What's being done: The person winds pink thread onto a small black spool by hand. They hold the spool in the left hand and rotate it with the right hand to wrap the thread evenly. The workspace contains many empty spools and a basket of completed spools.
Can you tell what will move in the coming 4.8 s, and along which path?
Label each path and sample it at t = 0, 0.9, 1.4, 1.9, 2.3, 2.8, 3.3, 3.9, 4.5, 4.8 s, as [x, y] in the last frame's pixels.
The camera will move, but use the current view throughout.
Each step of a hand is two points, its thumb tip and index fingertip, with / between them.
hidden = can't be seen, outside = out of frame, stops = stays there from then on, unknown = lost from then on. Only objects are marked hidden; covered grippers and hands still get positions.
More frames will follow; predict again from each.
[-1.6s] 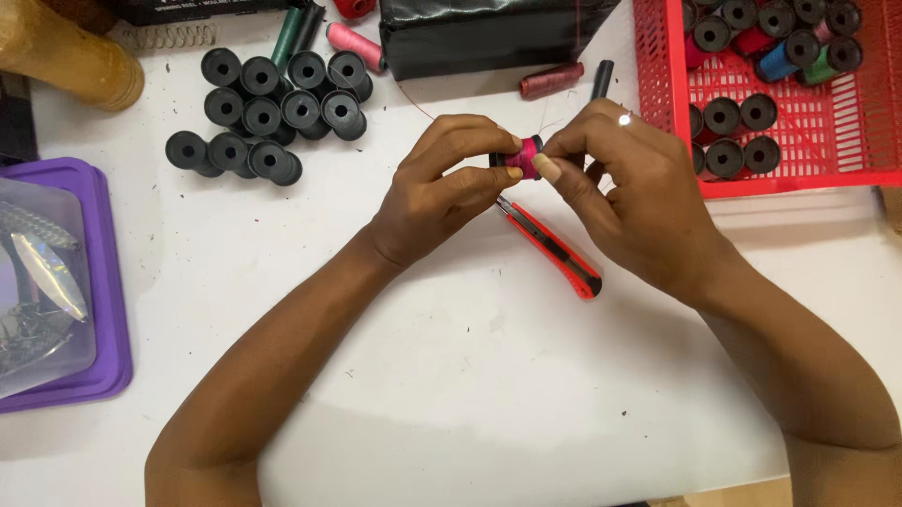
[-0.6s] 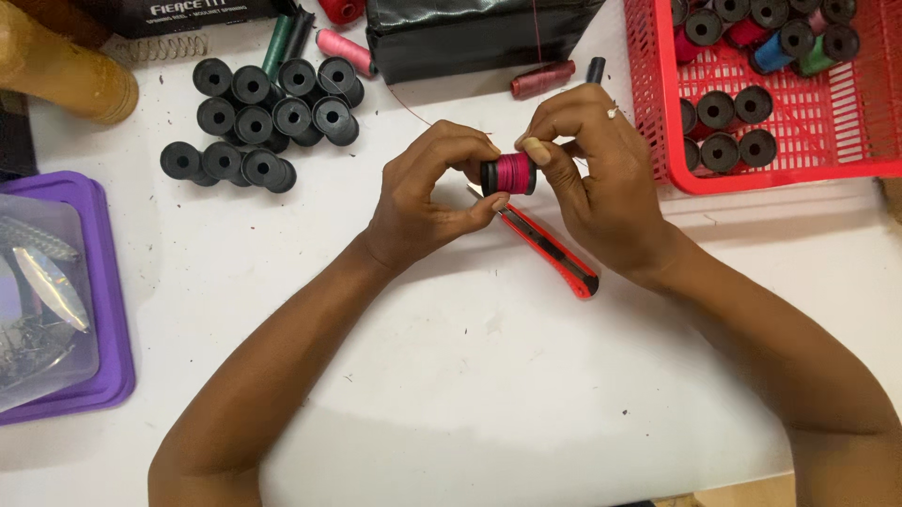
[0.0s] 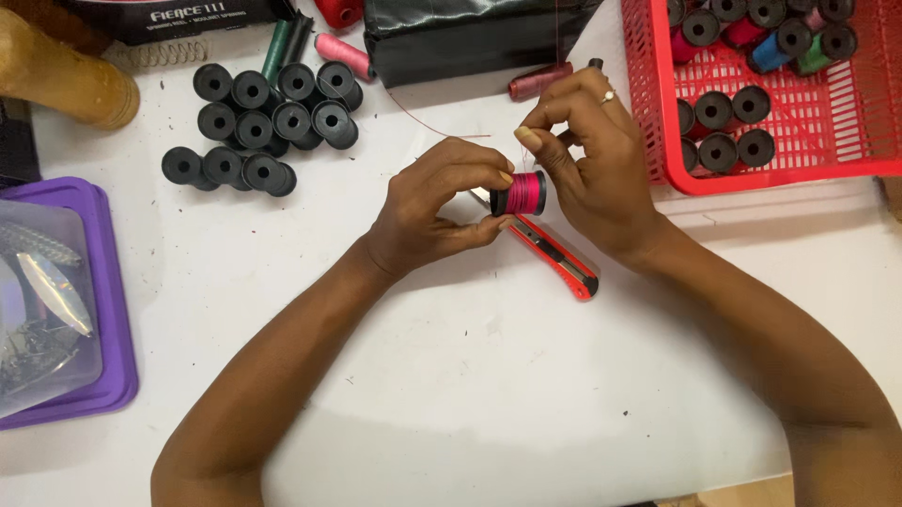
black spool with pink thread: [519, 193] [495, 152] [505, 161] [517, 181] [516, 179] [496, 142] [513, 166] [523, 183] [505, 164] [490, 141]
left hand: [515, 211]/[502, 181] [491, 166]/[484, 161] [500, 176]/[497, 180] [506, 194]/[508, 199] [508, 194]/[508, 194] [488, 160]/[491, 163] [498, 187]/[500, 181] [509, 205]/[509, 201] [496, 183]/[501, 186] [482, 160]/[490, 163]
right hand: [526, 125]/[532, 131] [499, 191]/[506, 194] [527, 174]/[529, 178] [525, 129]/[532, 136] [503, 157]/[502, 167] [508, 206]/[511, 206] [549, 167]/[559, 170] [535, 106]/[546, 120] [510, 168]/[511, 178] [498, 201]/[501, 204]

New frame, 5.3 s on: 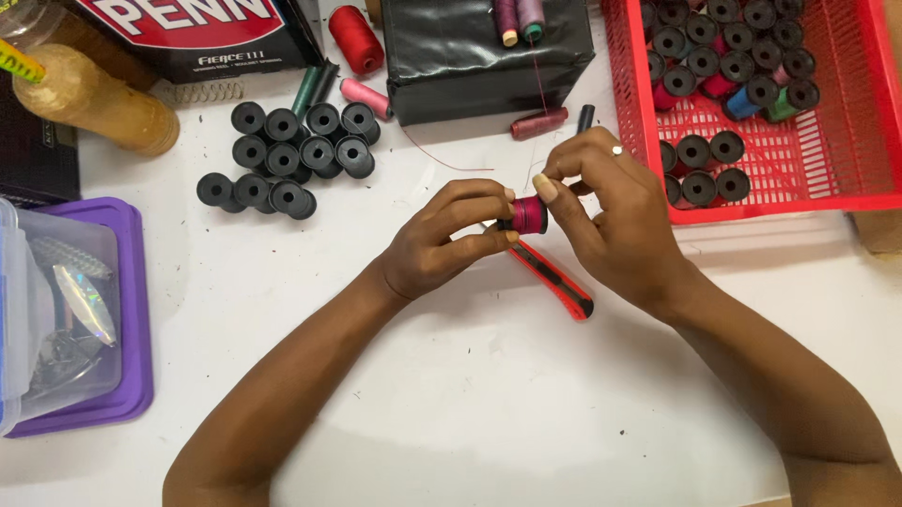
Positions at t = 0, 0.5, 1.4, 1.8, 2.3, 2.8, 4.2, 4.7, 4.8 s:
black spool with pink thread: [524, 215] [523, 213] [520, 225] [506, 198] [508, 197] [522, 222] [523, 220] [522, 222] [518, 214]
left hand: [508, 227]/[516, 237] [528, 247]/[523, 216] [517, 243]/[512, 206] [506, 215]/[497, 182] [504, 213]/[499, 187] [518, 233]/[514, 214] [510, 223]/[513, 213] [518, 236]/[516, 215] [517, 229]/[512, 206]
right hand: [542, 180]/[543, 185] [538, 176]/[539, 190] [514, 174]/[516, 178] [505, 213]/[500, 222] [529, 224]/[533, 225] [531, 180]/[534, 183] [543, 177]/[554, 184] [520, 189]/[518, 197] [515, 201]/[511, 206]

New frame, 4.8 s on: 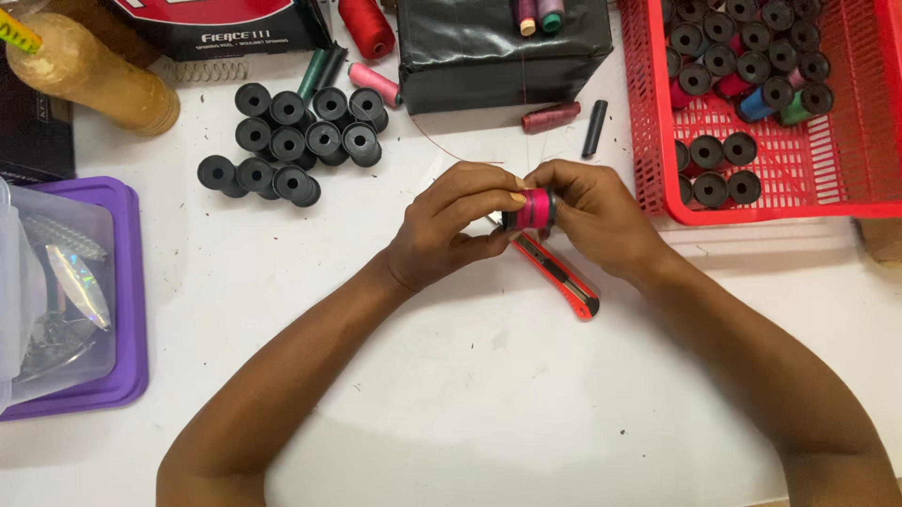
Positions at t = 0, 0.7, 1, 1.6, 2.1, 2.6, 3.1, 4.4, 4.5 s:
black spool with pink thread: [530, 208] [531, 199] [543, 217] [543, 221] [517, 180] [538, 209] [543, 214] [528, 223] [524, 214]
left hand: [527, 224]/[525, 201] [520, 209]/[526, 197] [523, 223]/[532, 216] [531, 234]/[540, 224] [506, 193]/[512, 187] [514, 223]/[528, 219] [526, 228]/[534, 225] [529, 239]/[521, 203] [530, 231]/[519, 194]
right hand: [524, 196]/[520, 201] [551, 211]/[564, 207] [554, 183]/[570, 179] [536, 190]/[535, 193] [516, 229]/[519, 227] [556, 193]/[568, 194] [545, 181]/[554, 190] [523, 174]/[526, 179] [519, 181]/[517, 189]

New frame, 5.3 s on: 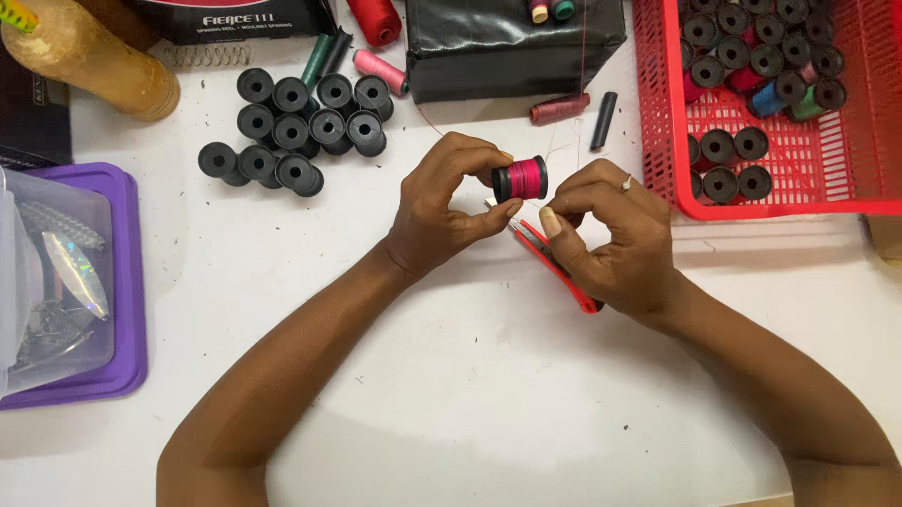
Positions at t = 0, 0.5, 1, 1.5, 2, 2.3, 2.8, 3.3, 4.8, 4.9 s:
black spool with pink thread: [520, 179] [535, 207] [537, 217] [514, 169] [527, 187] [542, 219] [542, 224] [535, 212] [542, 222] [540, 216]
left hand: [524, 198]/[510, 161] [541, 225]/[532, 184] [539, 232]/[535, 195] [513, 187]/[495, 150] [531, 200]/[517, 166] [542, 234]/[533, 204] [540, 242]/[532, 209] [536, 233]/[530, 196] stops
right hand: [545, 212]/[549, 220] [551, 169]/[555, 176] [539, 170]/[538, 174] [511, 224]/[509, 225] [557, 204]/[567, 210] [569, 157]/[580, 162] [540, 149]/[547, 164] [530, 164]/[532, 173] [536, 166]/[537, 174] [532, 170]/[530, 180]

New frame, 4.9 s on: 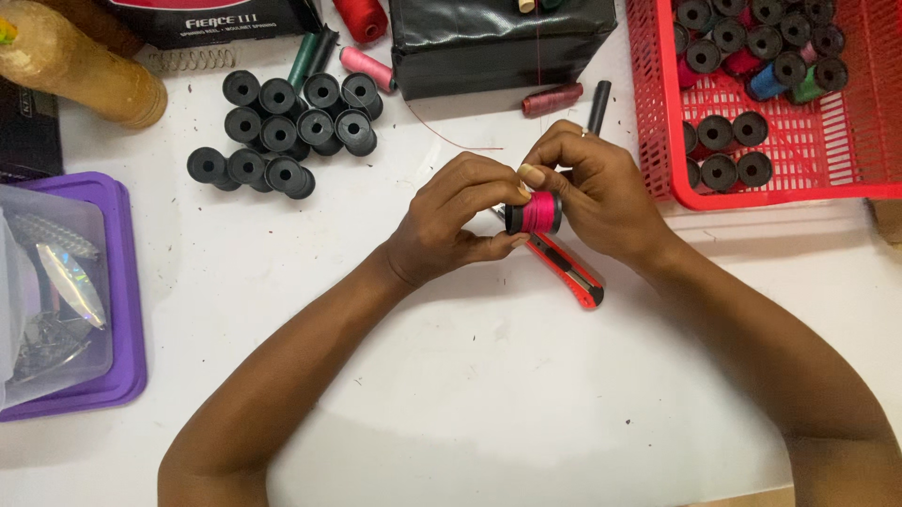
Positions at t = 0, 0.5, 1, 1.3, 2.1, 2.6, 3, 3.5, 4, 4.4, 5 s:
black spool with pink thread: [534, 211] [502, 156] [528, 194] [541, 219] [508, 163] [520, 183] [542, 226] [521, 188] [511, 169] [528, 200] [530, 209]
left hand: [535, 232]/[529, 195] [500, 173]/[482, 137] [529, 206]/[515, 175] [540, 234]/[531, 203] [508, 182]/[488, 143] [519, 197]/[507, 163] [541, 238]/[533, 208] [525, 208]/[509, 168] [513, 186]/[496, 150] [528, 209]/[516, 181] [536, 228]/[524, 189]
right hand: [526, 164]/[525, 175] [514, 216]/[514, 220] [556, 181]/[568, 182] [566, 137]/[570, 146] [507, 210]/[508, 216] [551, 201]/[563, 207] [558, 144]/[566, 155] [518, 189]/[517, 198] [530, 223]/[536, 227] [564, 165]/[576, 176] [516, 160]/[514, 163]

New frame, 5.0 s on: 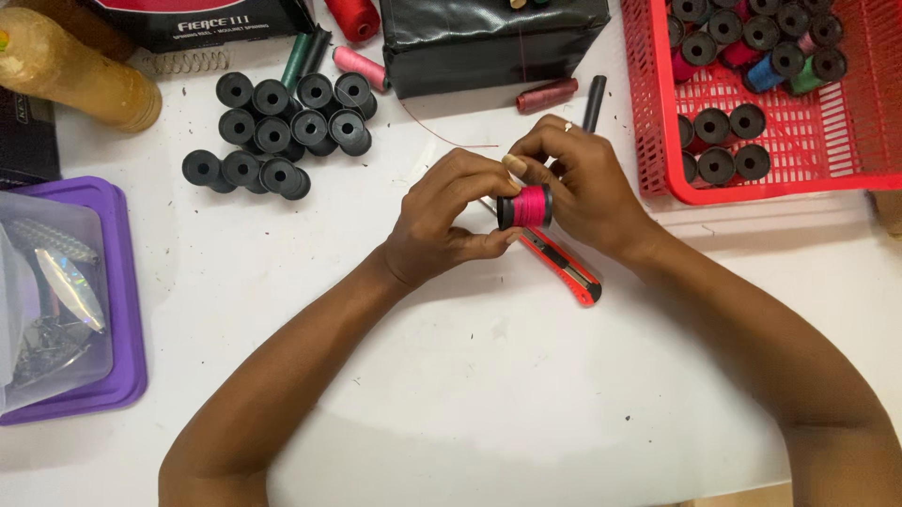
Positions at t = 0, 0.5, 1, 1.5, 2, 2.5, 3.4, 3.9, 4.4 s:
black spool with pink thread: [524, 207] [499, 165] [526, 206] [527, 213] [502, 166] [518, 191] [505, 170] [503, 157] [527, 195]
left hand: [530, 226]/[518, 187] [503, 182]/[481, 145] [527, 216]/[515, 192] [529, 226]/[522, 196] [505, 183]/[484, 146] [520, 201]/[506, 172] [509, 187]/[489, 149] [505, 176]/[482, 136] [526, 225]/[512, 176]
right hand: [511, 157]/[509, 161] [513, 227]/[515, 230] [547, 175]/[564, 180] [519, 164]/[521, 173] [513, 221]/[518, 227] [538, 178]/[552, 184] [510, 180]/[515, 191] [522, 220]/[530, 223] [545, 138]/[553, 149]

